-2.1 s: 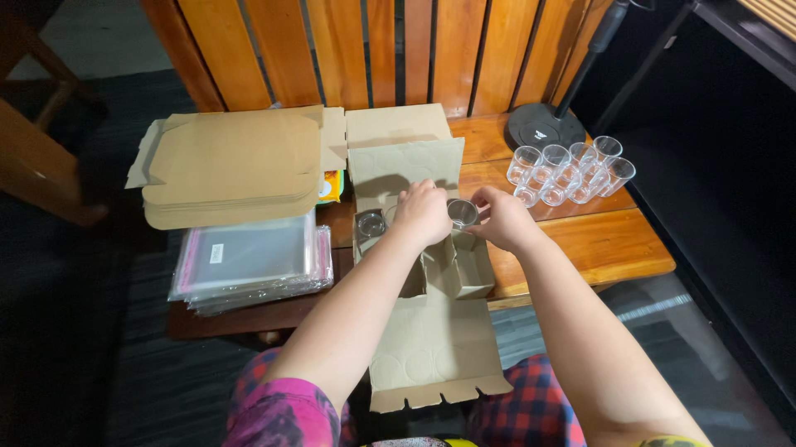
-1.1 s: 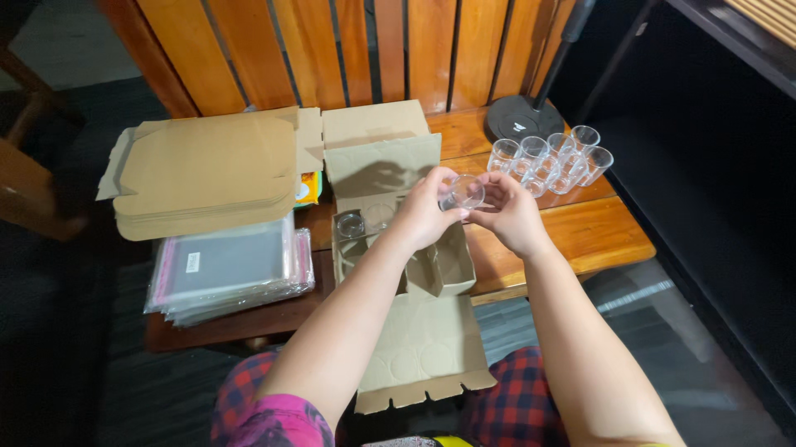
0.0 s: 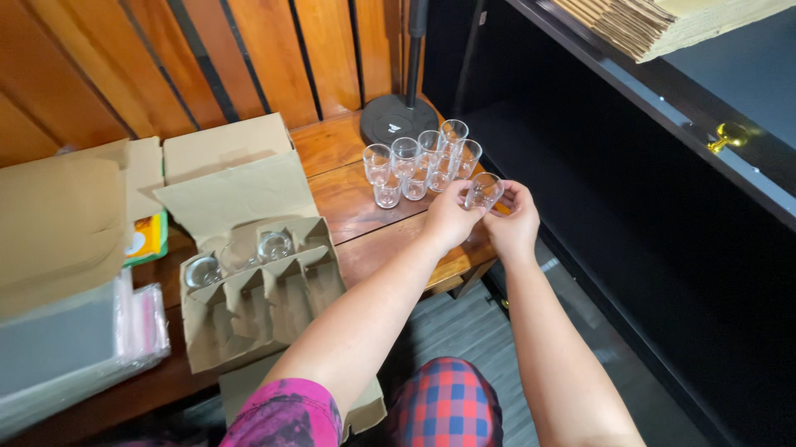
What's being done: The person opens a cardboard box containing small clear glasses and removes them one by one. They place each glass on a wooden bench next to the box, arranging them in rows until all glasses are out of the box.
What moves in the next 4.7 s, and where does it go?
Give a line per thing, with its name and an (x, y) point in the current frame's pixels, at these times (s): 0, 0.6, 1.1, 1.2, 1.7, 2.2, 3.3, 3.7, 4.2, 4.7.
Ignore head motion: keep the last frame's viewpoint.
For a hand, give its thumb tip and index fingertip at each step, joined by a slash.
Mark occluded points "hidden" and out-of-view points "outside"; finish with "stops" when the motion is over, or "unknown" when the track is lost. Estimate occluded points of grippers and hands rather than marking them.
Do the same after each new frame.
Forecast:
small clear glass: (274, 246) (274, 246) (274, 246) (274, 246) (274, 246) (274, 246) (271, 240) (275, 236) (275, 235) (274, 224)
left hand: (486, 210)/(472, 186) (480, 195)/(467, 181) (482, 205)/(466, 186) (471, 212)/(455, 190) (311, 222)/(305, 203) (251, 249)/(254, 236) (254, 258)/(254, 232) (250, 256)/(252, 229) (253, 250)/(252, 227) (248, 233)/(242, 217)
right hand: (473, 204)/(499, 183) (470, 189)/(495, 173) (482, 195)/(504, 172) (492, 197)/(512, 177) (382, 202)/(385, 200) (267, 247)/(259, 228) (264, 257)/(266, 225) (268, 254)/(276, 223) (261, 253)/(273, 224) (261, 239)/(273, 203)

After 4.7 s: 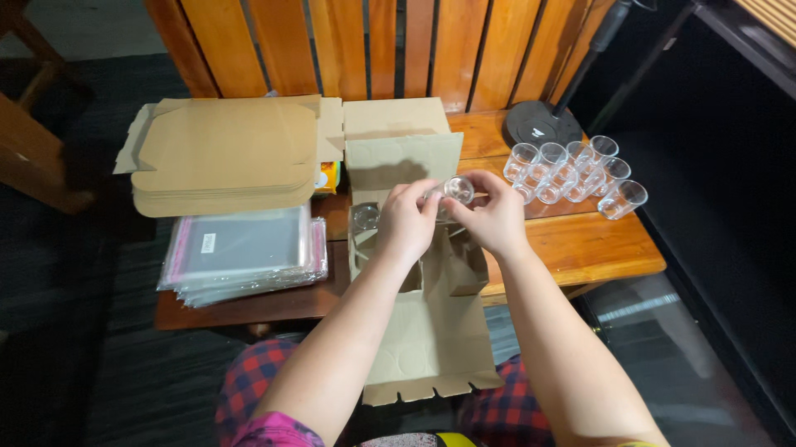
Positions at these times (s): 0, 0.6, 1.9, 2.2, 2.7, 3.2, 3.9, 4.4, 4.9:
small clear glass: (453, 194) (525, 207) (595, 209) stops
left hand: (438, 195)/(432, 181) (530, 207)/(516, 224) (603, 222)/(587, 202) (613, 222)/(592, 200) (610, 227)/(591, 207) (557, 235)/(553, 219) (385, 215)/(386, 195) (383, 219)/(387, 199) (390, 223)/(382, 201)
right hand: (449, 203)/(464, 175) (521, 227)/(553, 197) (598, 217)/(624, 208) (598, 216)/(624, 207) (597, 222)/(624, 217) (578, 218)/(595, 215) (432, 217)/(430, 201) (416, 218)/(405, 196) (412, 227)/(409, 198)

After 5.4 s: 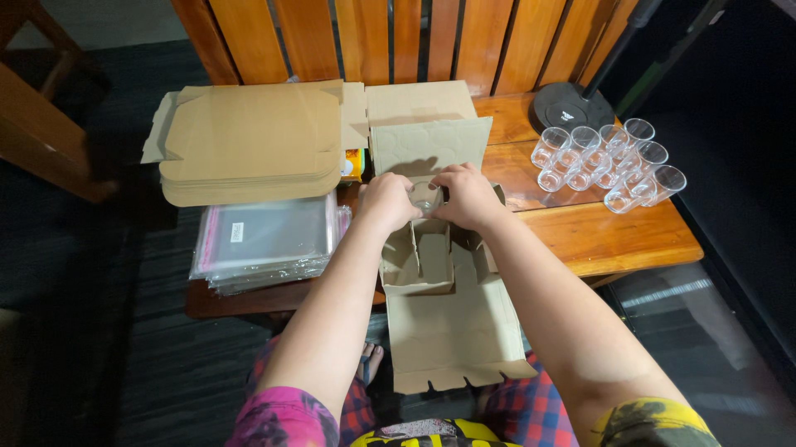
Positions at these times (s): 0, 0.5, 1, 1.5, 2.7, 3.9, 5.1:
small clear glass: (425, 197) (450, 170) (534, 193) (589, 210) (601, 198) (595, 192) (595, 192)
left hand: (416, 215)/(412, 194) (452, 193)/(441, 155) (541, 214)/(530, 182) (599, 227)/(583, 201) (616, 213)/(600, 198) (396, 183)/(399, 171) (378, 217)/(376, 196)
right hand: (432, 216)/(434, 190) (451, 196)/(461, 162) (531, 215)/(557, 183) (587, 224)/(618, 203) (601, 207)/(629, 204) (526, 186)/(529, 181) (390, 218)/(387, 191)

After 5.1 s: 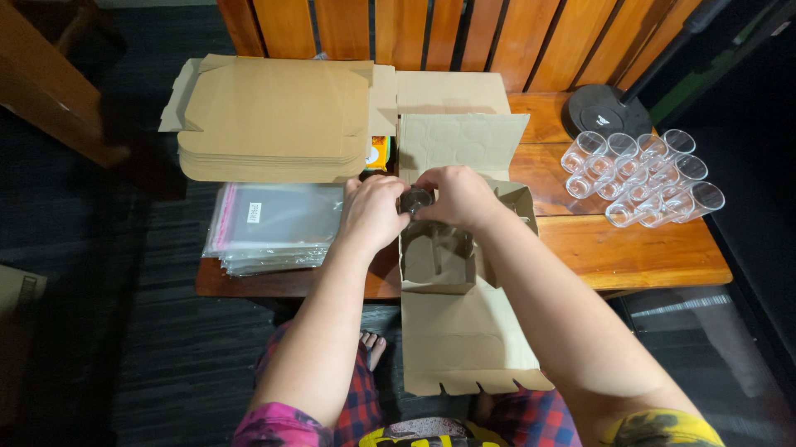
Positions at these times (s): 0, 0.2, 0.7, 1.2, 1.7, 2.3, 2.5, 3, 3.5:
small clear glass: (417, 200) (415, 200) (421, 195) (461, 182) (568, 191) (606, 211) (608, 204) (609, 202) (600, 205)
left hand: (408, 216)/(408, 193) (409, 218)/(407, 193) (406, 212)/(405, 188) (462, 194)/(431, 194) (569, 208)/(553, 212) (609, 228)/(590, 216) (613, 226)/(596, 209) (617, 223)/(598, 207) (632, 219)/(607, 192)
right hand: (420, 218)/(418, 188) (415, 218)/(416, 190) (415, 210)/(418, 178) (469, 195)/(486, 165) (568, 212)/(601, 186) (599, 229)/(628, 220) (601, 225)/(627, 217) (598, 221)/(624, 213) (591, 232)/(620, 219)

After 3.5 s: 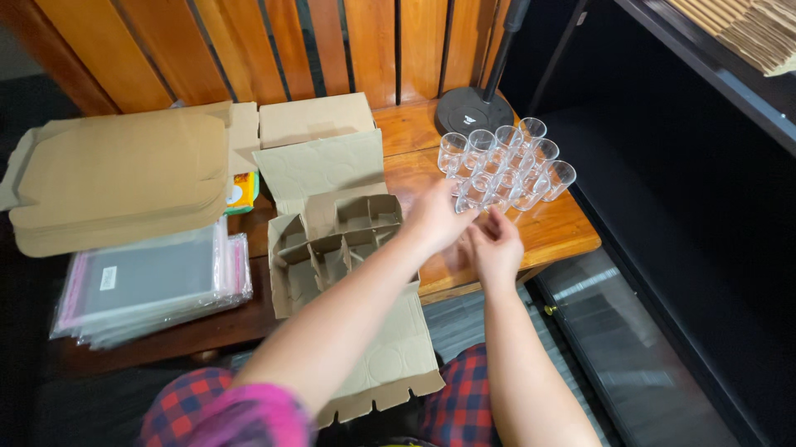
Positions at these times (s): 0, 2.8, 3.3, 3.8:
right hand: (468, 225)/(491, 208) (433, 368)/(439, 328) (421, 411)/(422, 334) (421, 392)/(412, 354)

